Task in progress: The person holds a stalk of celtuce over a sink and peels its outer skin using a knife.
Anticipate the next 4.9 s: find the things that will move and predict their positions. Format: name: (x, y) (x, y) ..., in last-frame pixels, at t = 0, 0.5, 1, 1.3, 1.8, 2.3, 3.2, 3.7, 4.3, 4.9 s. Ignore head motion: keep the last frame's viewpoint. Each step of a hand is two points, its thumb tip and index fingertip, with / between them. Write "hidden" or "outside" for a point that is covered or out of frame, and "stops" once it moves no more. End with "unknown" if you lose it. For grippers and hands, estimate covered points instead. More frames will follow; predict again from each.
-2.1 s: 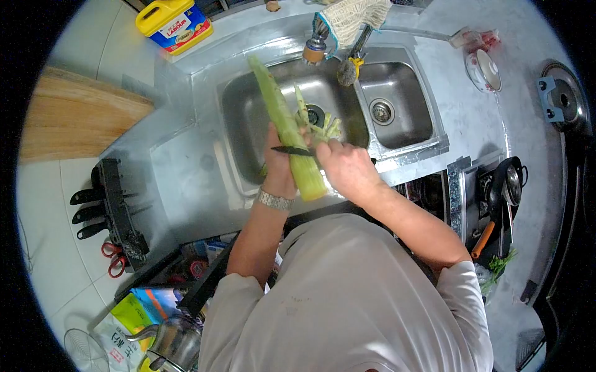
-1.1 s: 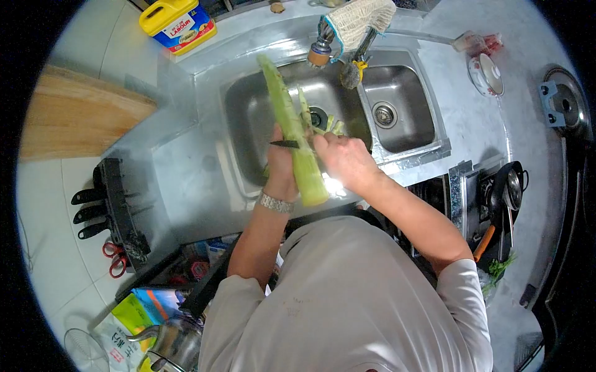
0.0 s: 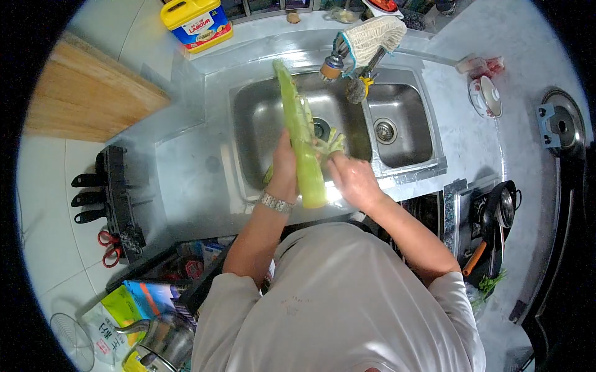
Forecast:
long green celtuce stalk: (301, 137) (304, 139) (306, 139) (304, 134) (304, 134) (302, 132) (308, 142) (309, 144) (299, 144) (302, 151)
small black knife: (322, 156) (314, 141) (317, 142) (321, 140) (318, 136) (310, 125) (306, 108) (304, 99) (293, 93) (303, 88)
left hand: (287, 127)/(309, 132) (289, 129)/(310, 133) (290, 127)/(311, 133) (291, 124)/(312, 128) (292, 126)/(311, 132) (291, 125)/(307, 131) (294, 131)/(315, 138) (295, 135)/(318, 142) (290, 139)/(311, 150) (306, 161)/(311, 162)
right hand: (330, 164)/(337, 165) (331, 151)/(332, 146) (338, 156)/(334, 148) (343, 154)/(344, 150) (337, 148)/(338, 143) (322, 138)/(328, 133) (319, 120)/(320, 115) (317, 110)/(318, 105) (306, 103)/(304, 97) (308, 94)/(309, 89)

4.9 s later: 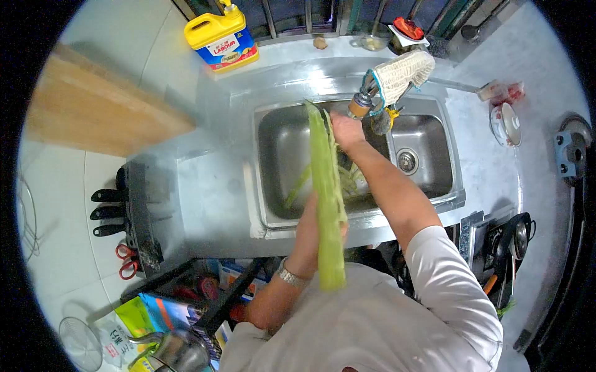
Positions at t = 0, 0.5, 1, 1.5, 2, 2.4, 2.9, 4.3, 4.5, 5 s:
long green celtuce stalk: (327, 192) (321, 182) (333, 173) (337, 169) (342, 168) (337, 171) (326, 178) (327, 191) stops
small black knife: (329, 119) (359, 161) (364, 196) (362, 197) (369, 196) (367, 202) (346, 180) (334, 154) (333, 146) (333, 149)
left hand: (331, 202)/(336, 203) (309, 185)/(331, 198) (338, 172)/(345, 179) (344, 177)/(343, 173) (328, 162)/(352, 165) (322, 168)/(347, 173) (310, 177)/(338, 188) (310, 184)/(337, 193) (310, 185)/(337, 192) (317, 193)/(331, 197)
right hand: (333, 125)/(335, 120) (360, 169)/(364, 170) (361, 208)/(358, 213) (361, 209)/(356, 206) (372, 204)/(359, 204) (371, 210)/(364, 208) (357, 188)/(358, 178) (353, 160)/(355, 158) (351, 152)/(353, 150) (350, 154)/(353, 151)

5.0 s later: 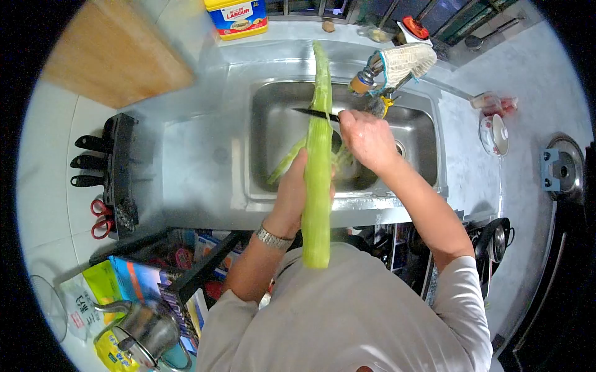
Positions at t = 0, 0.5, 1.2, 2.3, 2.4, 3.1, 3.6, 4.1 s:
long green celtuce stalk: (319, 155) (321, 159) (321, 161) (302, 174) (301, 176) (286, 174) (292, 159) (299, 151)
small black knife: (332, 117) (326, 127) (334, 115) (324, 92) (327, 92) (335, 88) (324, 130) (344, 133)
left hand: (313, 156)/(326, 162) (305, 152)/(330, 170) (309, 156)/(329, 168) (286, 173)/(310, 190) (283, 176)/(308, 192) (268, 182)/(288, 193) (289, 174)/(293, 172) (291, 161)/(296, 153)
right hand: (348, 124)/(351, 122) (344, 135)/(347, 131) (350, 125)/(352, 122) (337, 105)/(338, 102) (339, 104)/(341, 101) (328, 97)/(336, 98) (315, 139)/(310, 144) (331, 148)/(331, 147)

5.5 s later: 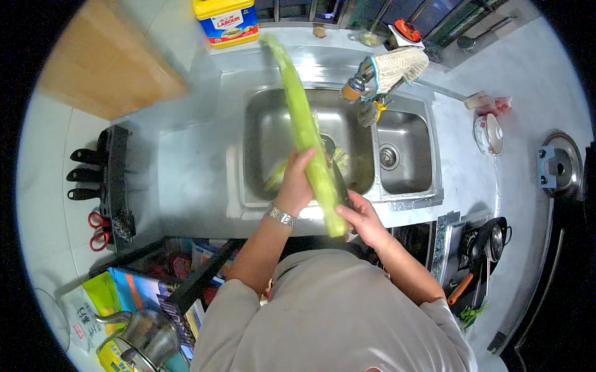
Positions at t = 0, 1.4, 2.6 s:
long green celtuce stalk: (308, 138) (318, 139) (318, 145)
small black knife: (343, 190) (359, 189) (344, 188)
left hand: (311, 149)/(322, 148) (301, 131)/(332, 135) (297, 132)/(326, 146)
right hand: (335, 208)/(332, 195) (343, 208)/(344, 192) (343, 200)/(337, 193)

